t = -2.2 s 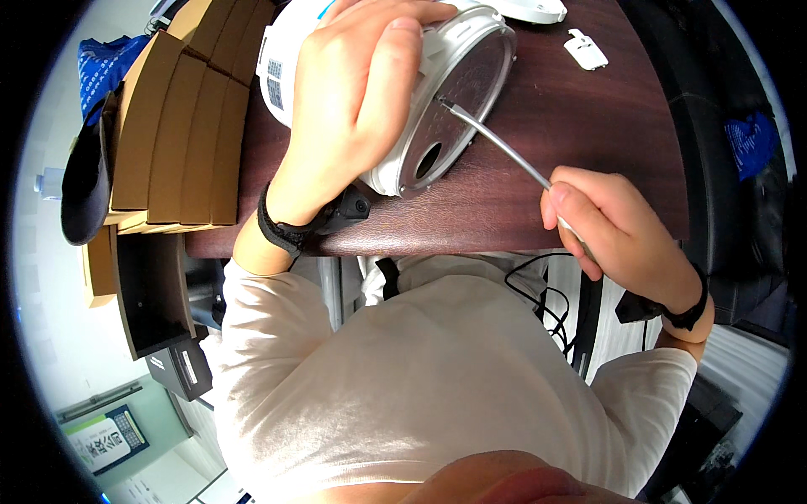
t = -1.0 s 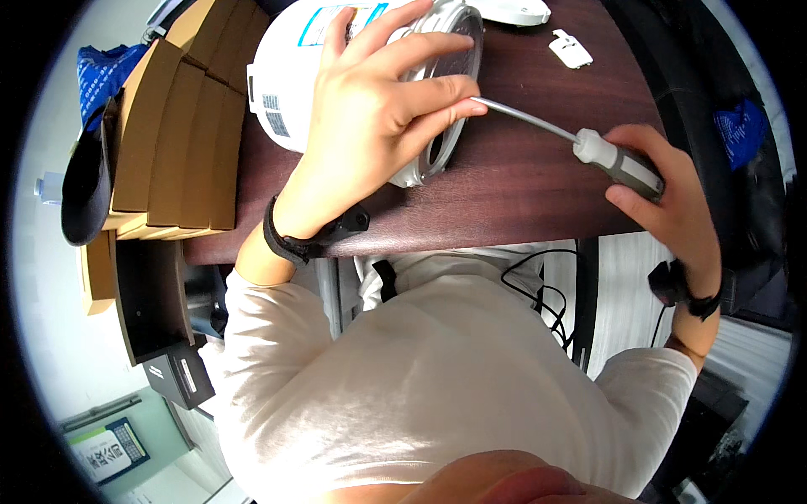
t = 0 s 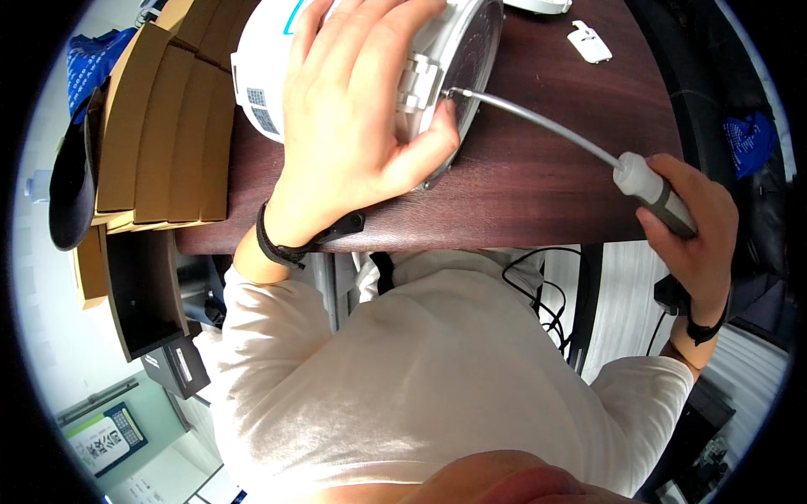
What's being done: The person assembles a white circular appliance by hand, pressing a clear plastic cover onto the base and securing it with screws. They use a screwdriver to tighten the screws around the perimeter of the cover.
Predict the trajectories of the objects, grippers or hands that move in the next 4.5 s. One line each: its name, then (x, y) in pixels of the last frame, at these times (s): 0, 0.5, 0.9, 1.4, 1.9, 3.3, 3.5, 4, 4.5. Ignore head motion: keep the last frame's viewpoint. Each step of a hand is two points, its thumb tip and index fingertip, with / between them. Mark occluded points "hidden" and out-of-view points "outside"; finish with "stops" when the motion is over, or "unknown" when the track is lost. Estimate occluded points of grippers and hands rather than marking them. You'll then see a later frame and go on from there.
right hand: (635, 211)/(642, 162) (628, 216)/(636, 167) (632, 213)/(640, 165) (632, 219)/(643, 164) (634, 223)/(642, 168) (630, 216)/(654, 193) (630, 203)/(638, 188) (631, 221)/(655, 182) (652, 176)/(641, 191)

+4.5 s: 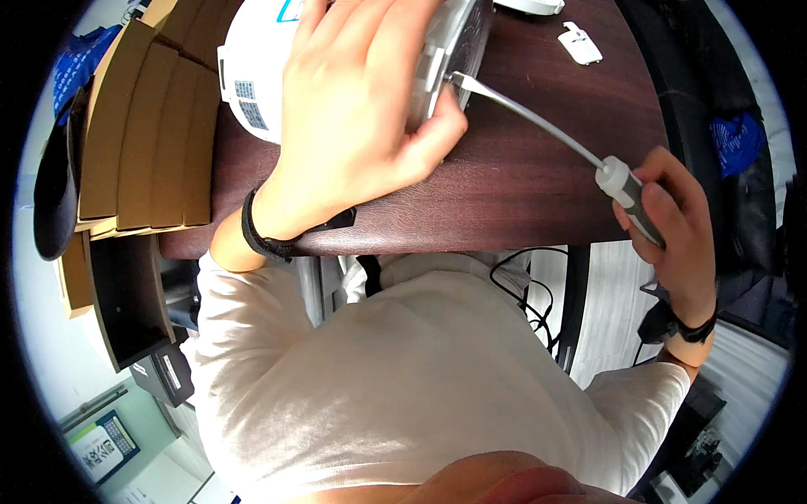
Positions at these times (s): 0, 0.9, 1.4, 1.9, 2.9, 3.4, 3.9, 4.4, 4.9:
screwdriver with gray and white handle: (591, 157) (591, 163) (585, 162) (589, 161) (589, 158) (588, 156) (583, 158) (605, 145) (600, 149)
right hand: (646, 181)/(633, 195) (618, 215)/(629, 181) (609, 216)/(628, 179) (610, 215)/(629, 178) (616, 210)/(631, 173) (616, 205)/(632, 171) (618, 194)/(613, 190) (633, 199)/(660, 166) (624, 193)/(646, 179)

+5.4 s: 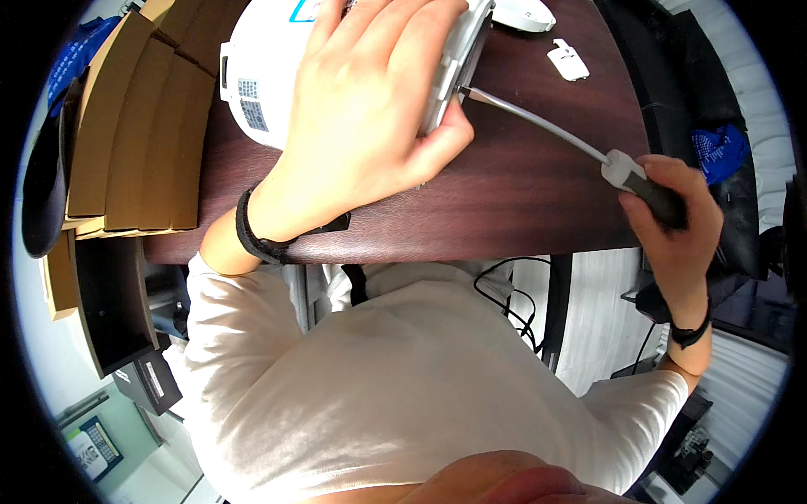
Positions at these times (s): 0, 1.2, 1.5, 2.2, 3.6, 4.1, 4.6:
right hand: (615, 204)/(642, 175) (602, 196)/(625, 172) (619, 176)/(617, 183) (597, 197)/(623, 171) (622, 174)/(615, 160) (605, 199)/(628, 165) (598, 194)/(623, 163)

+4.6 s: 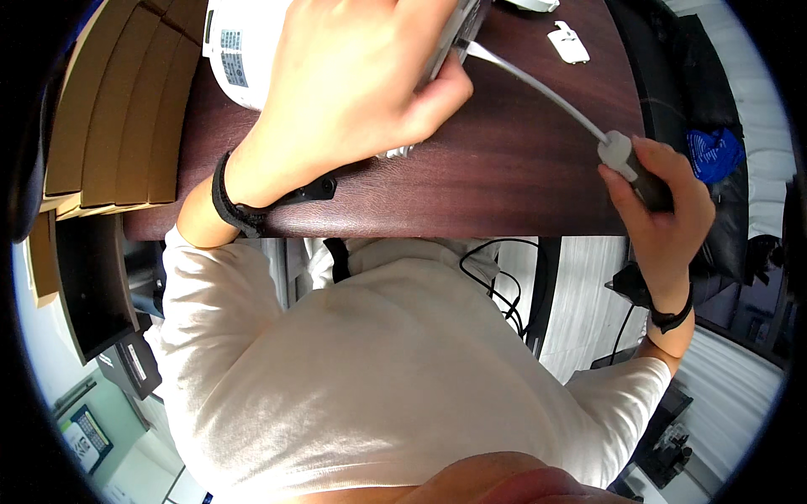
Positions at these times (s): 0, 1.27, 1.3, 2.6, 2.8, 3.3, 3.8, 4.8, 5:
small metal screw: (463, 44) (467, 45) (467, 45) (468, 47) (466, 44) (463, 45) (462, 45) (481, 54) (520, 36)
left hand: (439, 60)/outside (435, 64)/outside (435, 63)/outside (444, 49)/outside (437, 69)/outside (438, 66)/outside (441, 62)/outside (432, 58)/outside (421, 62)/outside
right hand: (597, 176)/(625, 146) (595, 173)/(622, 142) (594, 173)/(620, 143) (585, 171)/(610, 135) (585, 171)/(609, 131) (601, 157)/(598, 150) (614, 137)/(594, 178) (624, 139)/(600, 176) (625, 134)/(599, 165)

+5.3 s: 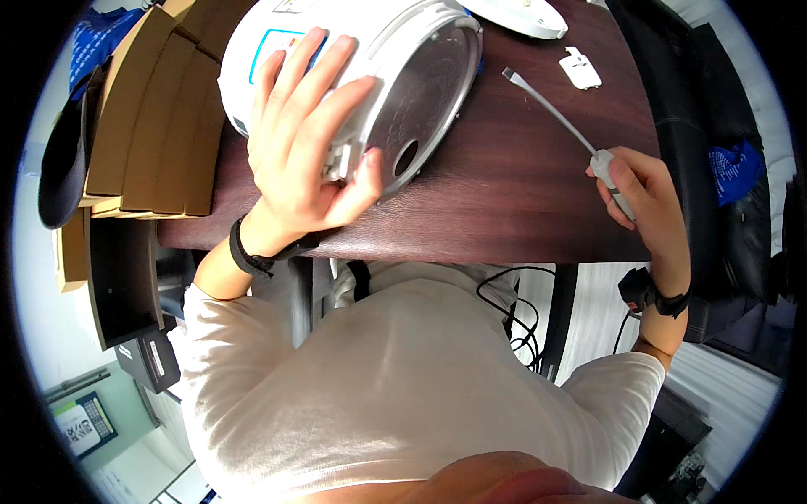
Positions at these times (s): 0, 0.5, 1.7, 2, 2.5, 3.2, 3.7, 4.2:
white round appliance with clear cover: (353, 82) (337, 83) (327, 73) (332, 76) (322, 56) (316, 61) stops
screwdriver with gray and white handle: (585, 142) (556, 133) (514, 147) (521, 155) (513, 124) (515, 103) (476, 149) (509, 122)
small metal screw: (507, 73) (442, 65) (391, 108) (408, 116) (392, 83) (381, 69) (382, 64) (387, 77)
left hand: (368, 138)/(363, 70) (338, 157)/(328, 55) (348, 115)/(340, 18) (363, 113)/(349, 4) (361, 78)/outside (367, 84)/outside stops
right hand: (606, 159)/(588, 177) (574, 176)/(575, 144) (532, 184)/(540, 139) (537, 190)/(545, 149) (524, 163)/(536, 118) (533, 140)/(539, 93) (488, 188)/(469, 184) (519, 163)/(523, 119)

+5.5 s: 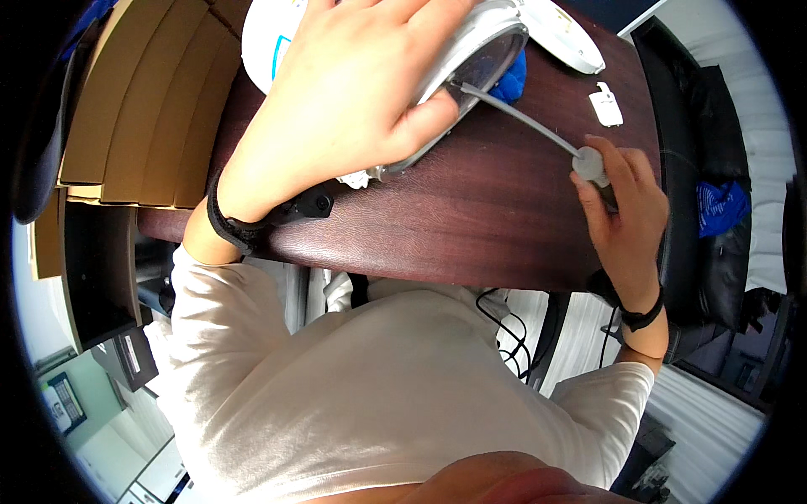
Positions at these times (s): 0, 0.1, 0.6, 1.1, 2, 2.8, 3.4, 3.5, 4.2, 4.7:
screwdriver with gray and white handle: (566, 146) (553, 152) (544, 175) (558, 155) (556, 161) (527, 196) (559, 160) stops
right hand: (570, 180)/(581, 142) (552, 188)/(562, 154) (541, 220)/(541, 187) (560, 190)/(577, 150) (554, 198)/(569, 162) (537, 237)/(509, 237) (554, 200)/(571, 160) stops

